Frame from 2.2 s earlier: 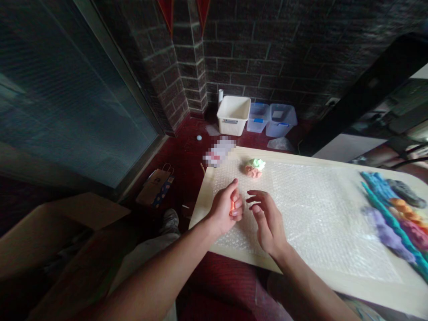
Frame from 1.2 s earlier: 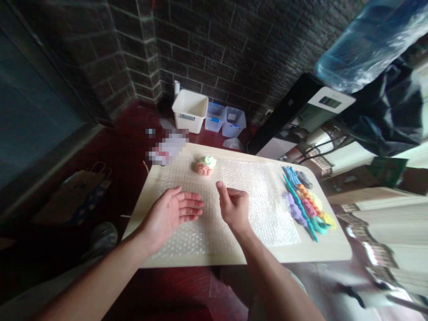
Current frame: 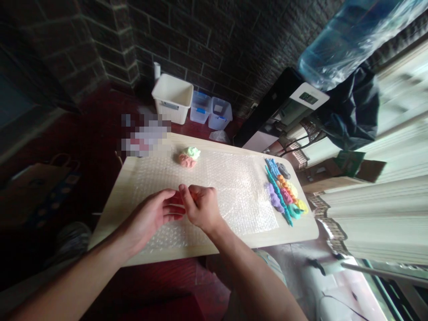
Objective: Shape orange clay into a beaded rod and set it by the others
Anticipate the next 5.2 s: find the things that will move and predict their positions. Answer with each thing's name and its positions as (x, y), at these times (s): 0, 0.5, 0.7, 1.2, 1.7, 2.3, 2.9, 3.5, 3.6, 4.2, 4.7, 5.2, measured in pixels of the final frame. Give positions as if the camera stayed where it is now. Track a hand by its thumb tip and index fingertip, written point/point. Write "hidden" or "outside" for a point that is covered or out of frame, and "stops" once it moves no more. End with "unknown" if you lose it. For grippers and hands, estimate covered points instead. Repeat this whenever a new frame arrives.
orange clay lump: (194, 194) hidden hidden hidden (166, 195) (171, 200) (169, 205) (171, 202) (173, 202) (180, 194) (178, 191) (182, 192)
left hand: (177, 194)/(182, 194) (159, 170)/(162, 189) (163, 167)/(154, 200) (163, 163)/(151, 196) (162, 178)/(175, 181) (186, 206)/(187, 192) (175, 205)/(169, 213) (167, 207)/(171, 209) (167, 205)/(172, 210) (173, 200)/(181, 197) (179, 195)/(185, 189) (181, 191)/(181, 193)
right hand: (180, 187)/(190, 206) (142, 238)/(146, 192) (188, 200)/(185, 179) (183, 195)/(177, 187) (177, 198)/(177, 182) (173, 200)/(172, 191) (174, 199)/(174, 194) (163, 211)/(166, 202) (164, 211)/(167, 204) (174, 201)/(174, 190) (181, 196)/(182, 189) (181, 201)/(179, 189)

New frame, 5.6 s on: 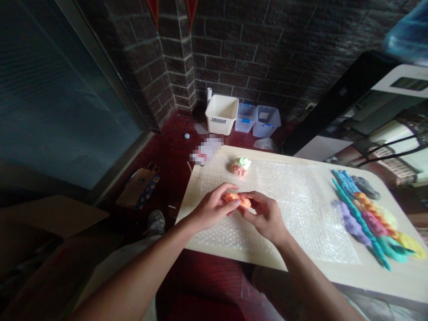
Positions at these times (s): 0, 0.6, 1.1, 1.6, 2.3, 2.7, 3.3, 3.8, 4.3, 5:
left hand: (241, 201)/(239, 192) (240, 200)/(239, 197) (243, 205)/(239, 197) (242, 201)/(238, 199) (241, 208)/(240, 201) (238, 205)/(236, 204) (241, 206)/(239, 199) (238, 205)/(236, 204) (240, 208)/(237, 200) (236, 209)/(234, 204)

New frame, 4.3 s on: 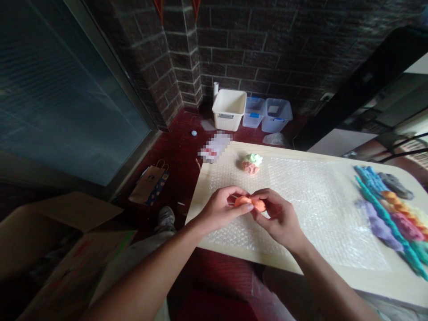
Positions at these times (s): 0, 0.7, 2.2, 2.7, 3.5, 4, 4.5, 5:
orange clay lump: (249, 203) (244, 205) (246, 207) (244, 210) (241, 203) (240, 206) (243, 205) (238, 205)
left hand: (254, 208)/(249, 199) (249, 209)/(246, 203) (242, 211)/(253, 208) (242, 214)/(249, 215) (249, 206)/(246, 203) (243, 208)/(243, 207) (251, 206)/(245, 211) (247, 208)/(242, 209)
right hand: (251, 210)/(250, 202) (249, 213)/(247, 206) (247, 211)/(249, 205) (247, 212)/(251, 211) (247, 214)/(246, 195) (247, 212)/(245, 205) (254, 214)/(250, 204) (249, 216)/(248, 204)

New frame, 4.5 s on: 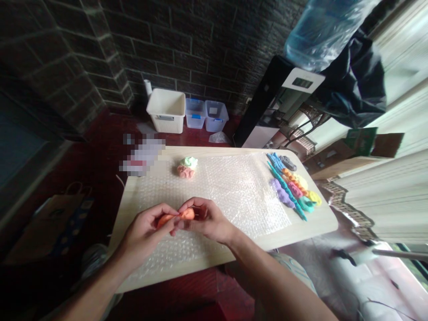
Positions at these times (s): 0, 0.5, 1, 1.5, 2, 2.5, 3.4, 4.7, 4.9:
orange clay lump: (171, 218) (169, 219) (164, 224) (164, 222) (150, 215) (152, 221) (160, 217) (156, 206) (152, 205)
small orange clay piece: hidden hidden hidden hidden hidden (200, 208) (190, 207) stops
left hand: (181, 216)/(178, 222) (179, 218)/(177, 221) (181, 222)/(176, 222) (179, 223)/(175, 224) (156, 201)/(158, 202) (164, 203)/(164, 208) (163, 196)/(171, 202) (169, 210)/(167, 198) (173, 207)/(175, 197)
right hand: (178, 226)/(180, 213) (179, 229)/(181, 214) (174, 223)/(180, 223) (177, 231)/(181, 223) (203, 200)/(202, 197) (199, 205)/(189, 192) (193, 199)/(196, 187) (196, 197)/(193, 190) (196, 197)/(193, 191)

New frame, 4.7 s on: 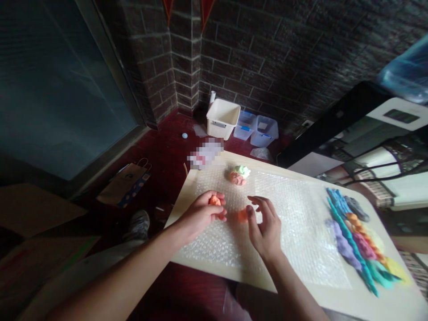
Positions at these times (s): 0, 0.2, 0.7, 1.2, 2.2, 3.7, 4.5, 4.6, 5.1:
small orange clay piece: (242, 216) (242, 216) (242, 216) (242, 216) (242, 216) (273, 213) (272, 217) (272, 216) (264, 209)
left hand: (225, 209)/(224, 198) (229, 209)/(229, 199) (228, 212)/(227, 198) (219, 189)/(204, 212) (221, 189)/(205, 212) (216, 190)/(201, 210) (223, 195)/(209, 214) stops
right hand: (250, 207)/(247, 199) (250, 207)/(247, 200) (250, 206)/(247, 199) (253, 204)/(250, 200) (251, 205)/(248, 202) (271, 207)/(265, 204) (269, 193)/(268, 213) (269, 195)/(264, 210) (263, 197)/(258, 196)

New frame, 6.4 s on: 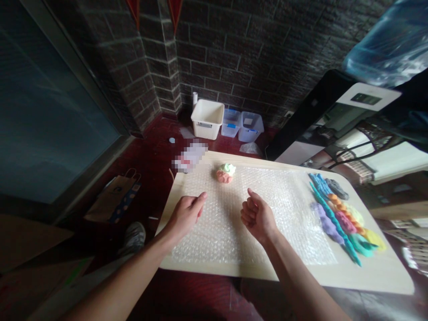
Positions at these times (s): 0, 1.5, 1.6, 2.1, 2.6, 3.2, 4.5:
orange clay lump: hidden hidden (198, 207) (215, 206) (214, 203) (212, 214) (209, 204)
left hand: (207, 194)/(198, 216) (204, 186)/(197, 208) (205, 190)/(203, 206) (220, 213)/(223, 204) (224, 207)/(222, 199) (220, 201)/(220, 211) (208, 190)/(214, 198)
right hand: (247, 189)/(257, 210) (246, 186)/(253, 210) (246, 187)/(253, 209) (248, 193)/(259, 210) (241, 197)/(237, 193) (235, 204)/(233, 194) (235, 201)/(231, 202)

